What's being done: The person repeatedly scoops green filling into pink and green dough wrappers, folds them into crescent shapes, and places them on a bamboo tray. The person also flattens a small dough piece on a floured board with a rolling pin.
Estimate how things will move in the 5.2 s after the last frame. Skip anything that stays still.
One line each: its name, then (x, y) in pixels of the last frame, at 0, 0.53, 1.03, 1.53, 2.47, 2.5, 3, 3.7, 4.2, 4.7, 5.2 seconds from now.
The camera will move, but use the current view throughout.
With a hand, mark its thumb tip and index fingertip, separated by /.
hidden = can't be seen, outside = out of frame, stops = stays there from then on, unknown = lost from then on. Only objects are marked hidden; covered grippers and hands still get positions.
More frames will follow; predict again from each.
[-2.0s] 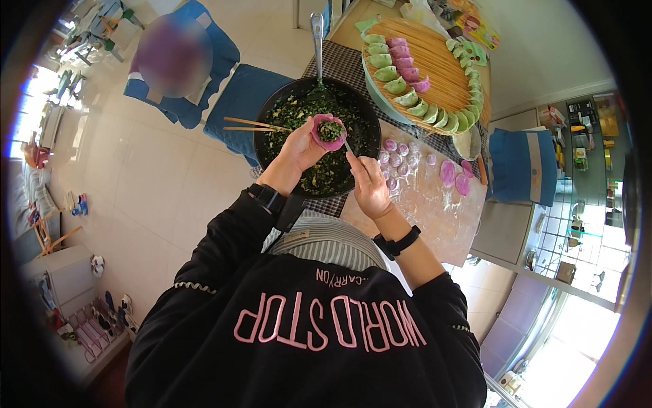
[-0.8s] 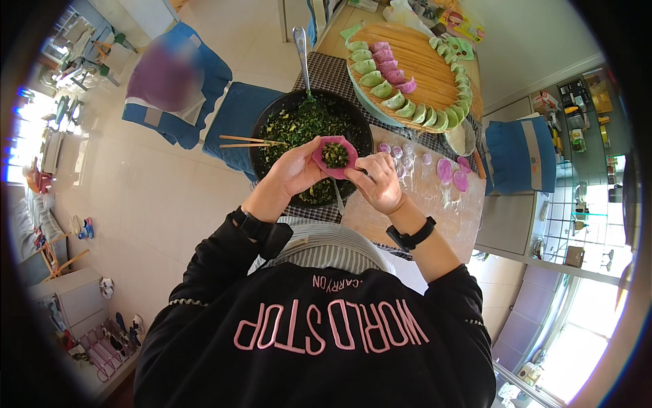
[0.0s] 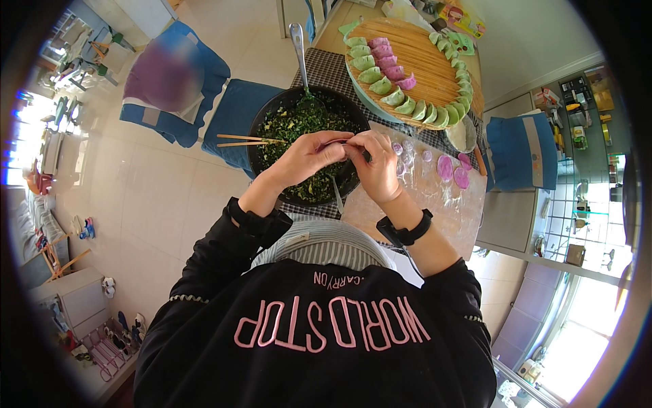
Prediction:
pink dumpling wrapper: (337, 145) (335, 151) (331, 152) (338, 140) (345, 150) (345, 150) (343, 140) (352, 160) (346, 163) (348, 164) (371, 130)
left hand: (344, 152)/(351, 137) (345, 160)/(349, 118) (345, 164)/(351, 120) (338, 145)/(340, 127) (352, 151)/(356, 145) (352, 152)/(355, 146) (358, 138)/(360, 132) (348, 134)/(369, 138) (343, 135)/(365, 143) (344, 134)/(366, 144) (346, 124)/(374, 101)
right hand: (347, 148)/(352, 143) (343, 151)/(349, 142) (341, 154)/(339, 145) (349, 152)/(362, 135) (348, 143)/(344, 135) (350, 142)/(344, 135) (361, 134)/(342, 146) (357, 138)/(344, 159) (351, 141)/(342, 162) (351, 140)/(342, 160) (382, 123)/(371, 126)

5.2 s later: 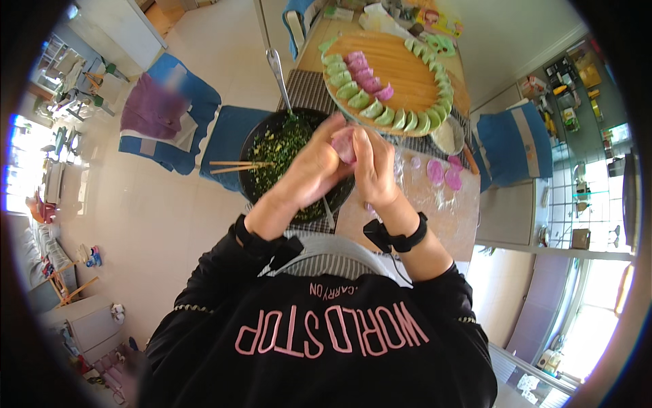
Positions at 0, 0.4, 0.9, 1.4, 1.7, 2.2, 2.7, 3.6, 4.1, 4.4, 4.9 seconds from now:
pink dumpling wrapper: (344, 145) (347, 155) (349, 161) (346, 161) (352, 167) (402, 216) (419, 192) (397, 98) stops
pink dumpling wrapper: (435, 172) (435, 172) (435, 172) (435, 172) (435, 172) (435, 172) (435, 172) (435, 172) (435, 172) (441, 163) (332, 184)
left hand: (318, 143)/(346, 117) (347, 163)/(354, 141) (353, 172)/(358, 148) (352, 165)/(359, 146) (322, 139)/(363, 145) (304, 157)/(320, 164) (297, 159)/(311, 161) (271, 164)/(284, 163) (308, 167)/(318, 165) (318, 174)/(321, 169) (311, 158)/(341, 168)
right hand: (354, 137)/(345, 141) (347, 166)/(347, 134) (346, 167)/(346, 139) (345, 173)/(351, 133) (358, 177)/(358, 148) (401, 215)/(403, 206) (409, 186)/(411, 185) (432, 94)/(433, 104) (427, 173)/(438, 172) (438, 162)/(443, 162) (352, 177)/(355, 171)

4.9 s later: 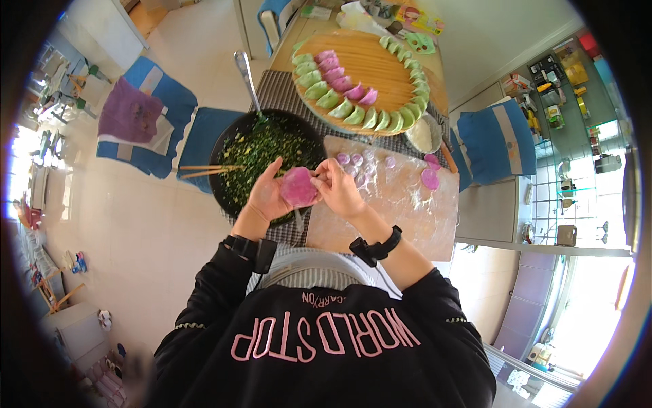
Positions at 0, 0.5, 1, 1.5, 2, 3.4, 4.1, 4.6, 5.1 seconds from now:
pink dumpling wrapper: (298, 188) (239, 192) (232, 188) (275, 181) (277, 160) (243, 170) (261, 178) (260, 176) (255, 177)
small metal spoon: (298, 219) (299, 188) (316, 198) (321, 174) (293, 180) (283, 214) (279, 217) stops
left hand: (279, 161)/(310, 170) (237, 181)/(246, 176) (216, 176)/(235, 171) (266, 164)/(279, 164) (268, 151)/(276, 148) (248, 165)/(259, 153) (270, 164)/(285, 156) (284, 180)/(283, 159) (282, 183)/(280, 143)
right hand: (320, 179)/(324, 173) (309, 200)/(304, 194) (330, 190)/(324, 192) (340, 173)/(332, 171) (309, 201)/(299, 190) (302, 218)/(285, 208) (279, 177)/(280, 173) (279, 164)/(283, 159) (275, 172)/(276, 166)

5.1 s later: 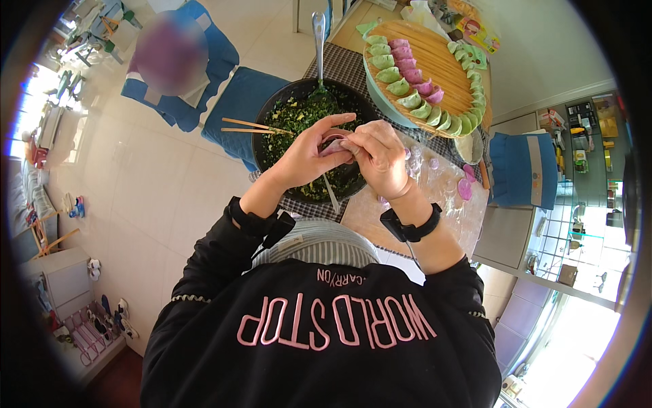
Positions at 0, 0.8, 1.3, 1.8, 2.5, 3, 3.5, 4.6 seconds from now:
pink dumpling wrapper: (335, 144) (343, 146) (351, 142) (351, 143) (350, 133) (366, 142) (371, 143) (366, 162)
left hand: (348, 158)/(353, 116) (344, 150)/(345, 133) (345, 143)/(349, 131) (354, 144)/(357, 139) (368, 132)/(366, 116) (383, 161)/(372, 106) (372, 157)/(366, 138) (369, 133)/(390, 134)
right hand: (344, 145)/(350, 138) (346, 152)/(361, 132) (347, 151)/(367, 125) (350, 136)/(350, 126) (369, 126)/(349, 137) (384, 132)/(361, 138) (389, 129)/(365, 145) (375, 141)/(360, 153)

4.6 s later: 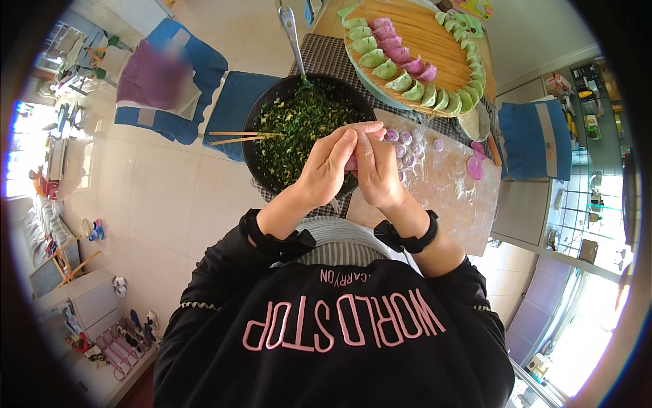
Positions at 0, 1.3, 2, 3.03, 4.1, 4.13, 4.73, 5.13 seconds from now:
pink dumpling wrapper: (352, 160) (338, 171) (354, 139) (376, 167) (441, 202) (441, 202) (408, 209) (466, 74)
left hand: (349, 129)/(376, 125) (337, 137)/(363, 139) (363, 145)/(369, 120) (383, 168)/(388, 137) (421, 156)/(429, 173) (418, 157)/(419, 171) (368, 149)/(372, 155) (349, 147)/(356, 149)
right hand: (360, 136)/(346, 151) (341, 143)/(335, 156) (355, 145)/(347, 123) (375, 171)/(379, 124) (429, 204)/(432, 191) (429, 201)/(432, 190) (409, 210)/(403, 200) (452, 74)/(448, 69)

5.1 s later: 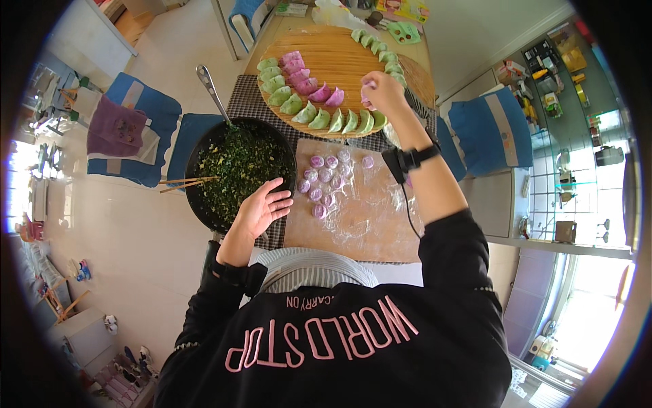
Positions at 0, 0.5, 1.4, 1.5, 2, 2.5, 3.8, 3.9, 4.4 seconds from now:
pink dumpling wrapper: (369, 90) (353, 99) stops
pink dumpling wrapper: (409, 180) (409, 180) (409, 180) (410, 177) (376, 185) (223, 192) (219, 201) (222, 200) (247, 183)
small metal spoon: (258, 230) (258, 230) (258, 230) (258, 230) (258, 230) (249, 219) (286, 188) (290, 188) (267, 181)
left hand: (269, 181)/(281, 181) (254, 192)/(269, 190) (280, 192)/(292, 190) (282, 194)/(293, 193) (261, 179)/(267, 174) (234, 178)/(243, 174) (218, 187)/(228, 180) (222, 186)/(232, 180) (249, 162)/(257, 159)
right hand: (364, 91)/(361, 87) (348, 92)/(354, 93) (410, 178)/(420, 174) (409, 177)/(419, 172) (375, 171)/(378, 173) (276, 227)/(261, 220) (309, 174)/(302, 180) (312, 174)/(305, 179) (294, 179)/(290, 175)

